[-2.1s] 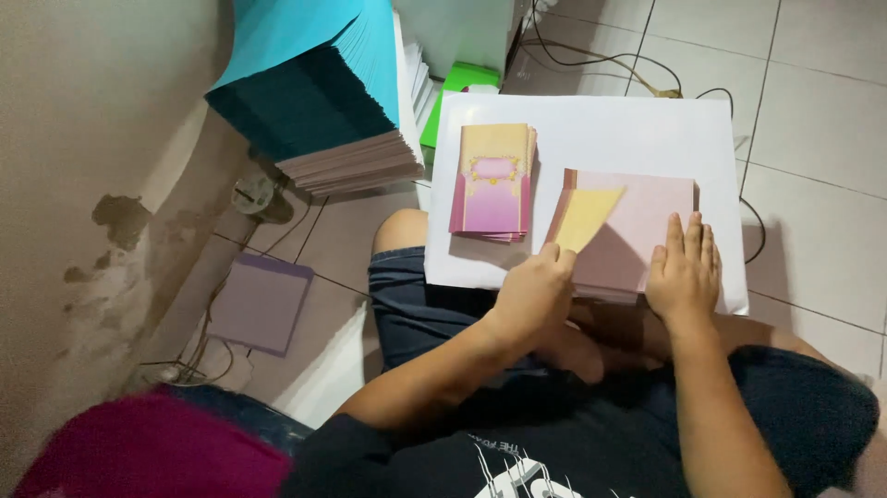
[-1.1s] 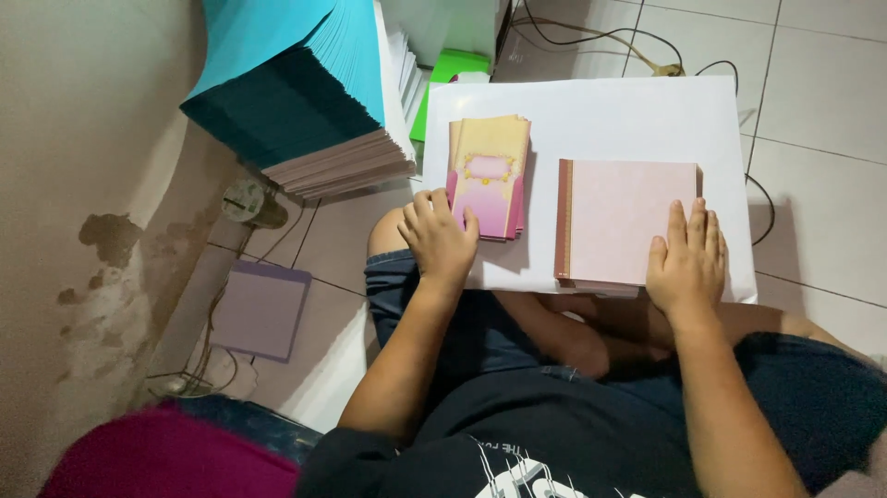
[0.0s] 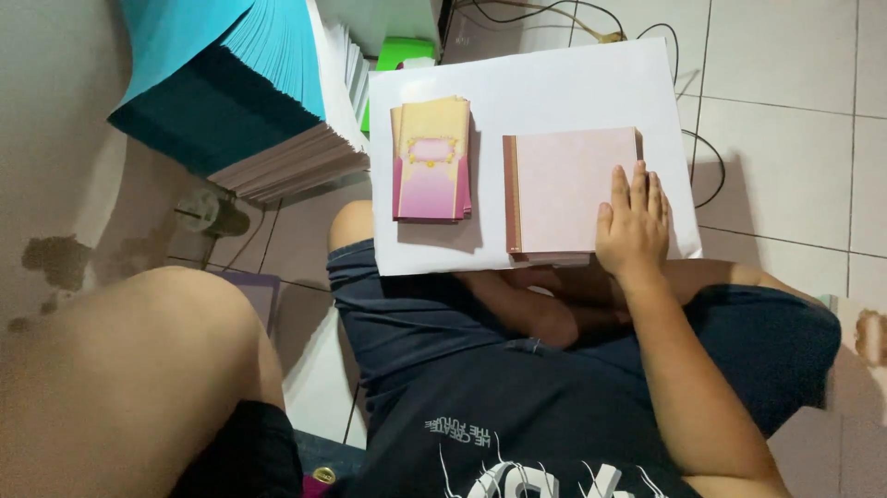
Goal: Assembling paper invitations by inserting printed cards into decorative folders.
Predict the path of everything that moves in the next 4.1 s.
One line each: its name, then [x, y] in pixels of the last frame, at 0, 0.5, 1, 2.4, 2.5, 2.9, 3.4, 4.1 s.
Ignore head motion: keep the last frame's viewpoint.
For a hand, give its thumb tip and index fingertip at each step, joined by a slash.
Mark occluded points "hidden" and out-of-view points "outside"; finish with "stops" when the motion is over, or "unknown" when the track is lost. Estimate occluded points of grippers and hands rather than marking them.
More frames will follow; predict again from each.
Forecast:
pink and yellow invitation card: [571, 190] [571, 190] [571, 190] [550, 185] [552, 186] [554, 188] [541, 178] [540, 179]
pink and yellow invitation card: hidden hidden hidden [518, 167] [521, 169] [513, 186] stops
left hand: [537, 156]/[544, 131] [520, 210]/[526, 187] [583, 214]/[599, 181] [571, 199]/[577, 187] [572, 200]/[578, 187] [553, 201]/[572, 188] [562, 209]/[555, 171] [548, 208]/[543, 167]
right hand: [603, 206]/[618, 171] [603, 208]/[618, 172] [608, 212]/[618, 175] [583, 220]/[577, 201] [586, 220]/[578, 201] [582, 217]/[580, 180] [573, 227]/[573, 186] [577, 226]/[572, 186]

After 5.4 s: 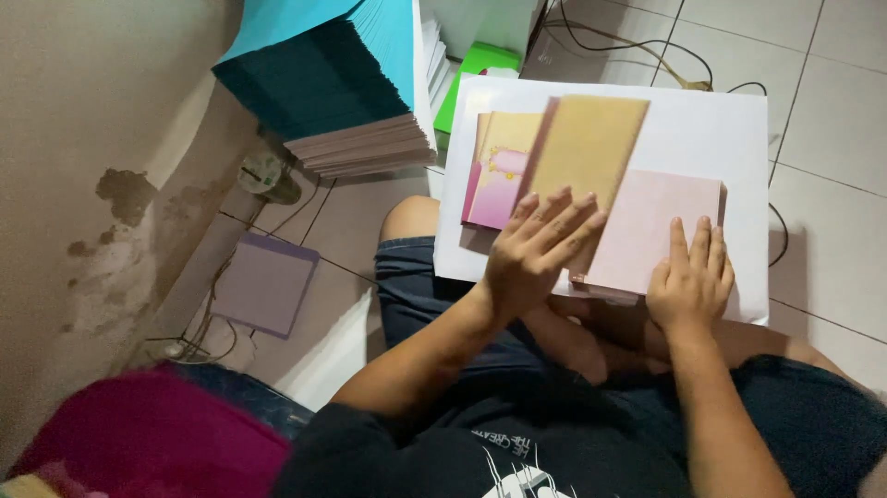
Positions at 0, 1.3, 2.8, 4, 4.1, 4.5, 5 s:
pink and yellow invitation card: [582, 173] [494, 108] [504, 166] stops
pink and yellow invitation card: [651, 231] [651, 231] [668, 225] [618, 208] [617, 209] [617, 214] [591, 244]
left hand: [566, 233]/[601, 215] [468, 165]/[459, 166] [660, 266]/[661, 221] [634, 241]/[637, 203] [635, 240]/[637, 203] [630, 240]/[633, 199] [604, 296]/[616, 272]
right hand: [665, 262]/[679, 218] [664, 262]/[677, 219] [698, 266]/[730, 243] [636, 261]/[638, 225] [639, 232]/[644, 197] [636, 274]/[648, 236] [679, 268]/[675, 233]

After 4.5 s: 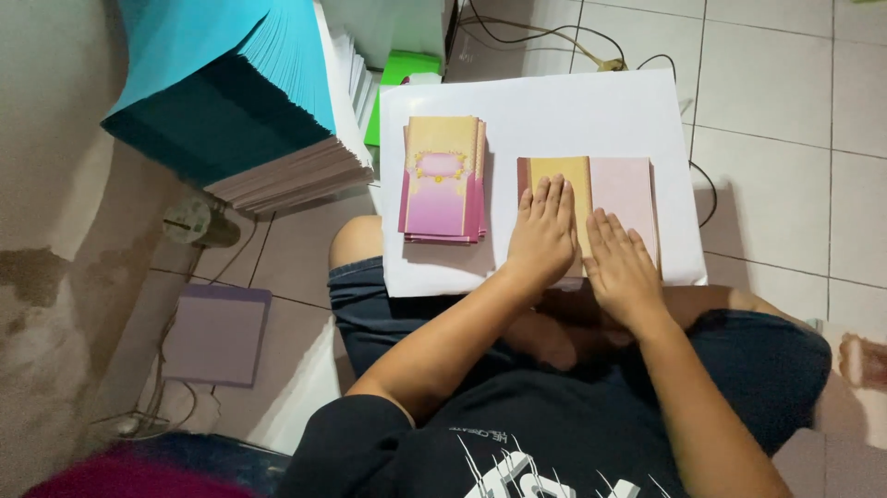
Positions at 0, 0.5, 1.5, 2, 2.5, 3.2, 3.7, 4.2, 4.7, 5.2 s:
pink and yellow invitation card: [554, 205] [536, 245] [429, 180] [444, 179] stops
pink and yellow invitation card: [622, 196] [622, 196] [622, 196] [602, 218] [595, 210] [553, 211] [552, 198] [553, 196] [557, 204] [555, 212]
left hand: [572, 227]/[568, 187] [558, 286]/[564, 261] [476, 214]/[486, 173] [593, 256]/[600, 218] [595, 221]/[600, 229] [552, 242]/[566, 188] [569, 235]/[563, 194] [570, 236]/[563, 195] [572, 246]/[589, 205] [546, 264]/[550, 261]
right hand: [584, 259]/[588, 220] [620, 247]/[611, 214] [590, 262]/[592, 224] [626, 253]/[655, 230] [587, 272]/[587, 242] [578, 267]/[580, 228] [570, 196]/[576, 158] [571, 211]/[575, 173] [610, 247]/[614, 215] [658, 323]/[688, 318]

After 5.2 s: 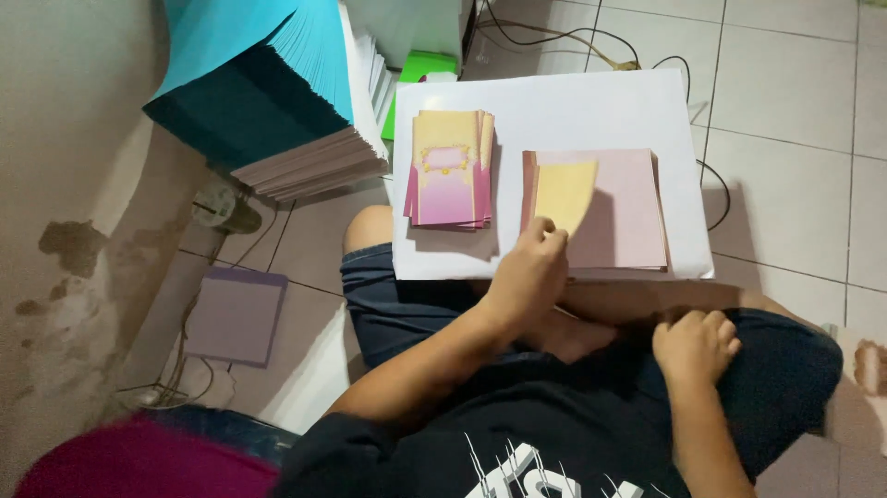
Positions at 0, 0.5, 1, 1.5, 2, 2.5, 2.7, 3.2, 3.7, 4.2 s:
pink and yellow invitation card: [560, 202] [445, 171] [454, 173] stops
pink and yellow invitation card: [618, 209] [618, 209] [618, 209] [618, 209] [645, 169] [626, 182] [619, 171] [564, 180] [562, 188] [543, 224]
left hand: [551, 254]/[555, 251] [419, 208]/[412, 207] [421, 199]/[416, 216] [589, 234]/[565, 190] [555, 188]/[541, 170] [602, 243]/[610, 205] [590, 238]/[601, 212] [583, 232]/[586, 194] [578, 235]/[584, 194] [575, 309]/[598, 250]
right hand: [668, 323]/[699, 320] [645, 325]/[662, 333] [657, 257]/[664, 269] [634, 238]/[676, 222] [633, 241]/[683, 212] [632, 246]/[675, 215] [668, 244]/[617, 218] [603, 253]/[588, 220] [604, 256]/[591, 216] [631, 242]/[608, 217]

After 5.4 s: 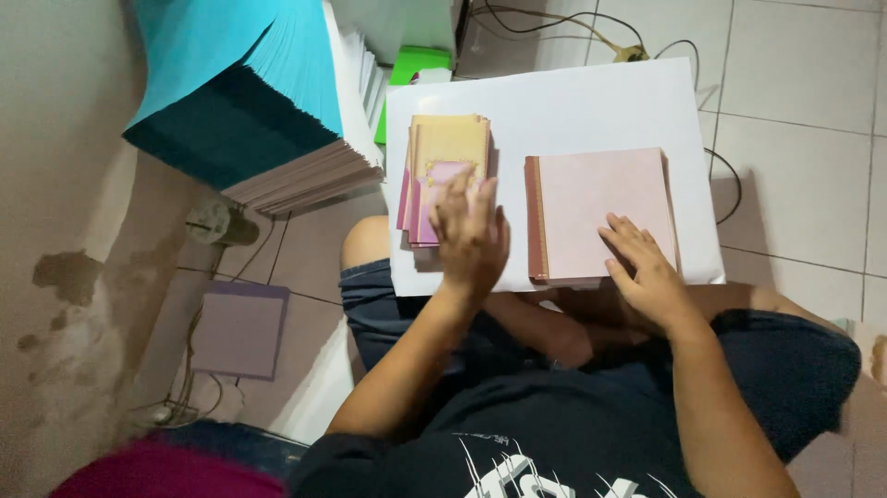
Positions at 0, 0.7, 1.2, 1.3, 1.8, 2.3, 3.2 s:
pink and yellow invitation card: [599, 214] [605, 210] [570, 207] [568, 204] [567, 203] [569, 208] [555, 240]
left hand: [497, 207]/[496, 178] [600, 255]/[610, 218] [584, 219]/[579, 171] [587, 224]/[582, 183] [585, 224]/[581, 183] [588, 229]/[582, 186] [543, 281]/[546, 275]
right hand: [606, 263]/[597, 229] [656, 240]/[667, 217] [602, 266]/[596, 235] [605, 270]/[594, 232] [607, 202]/[594, 166] [600, 197]/[593, 160] [656, 230]/[650, 199]

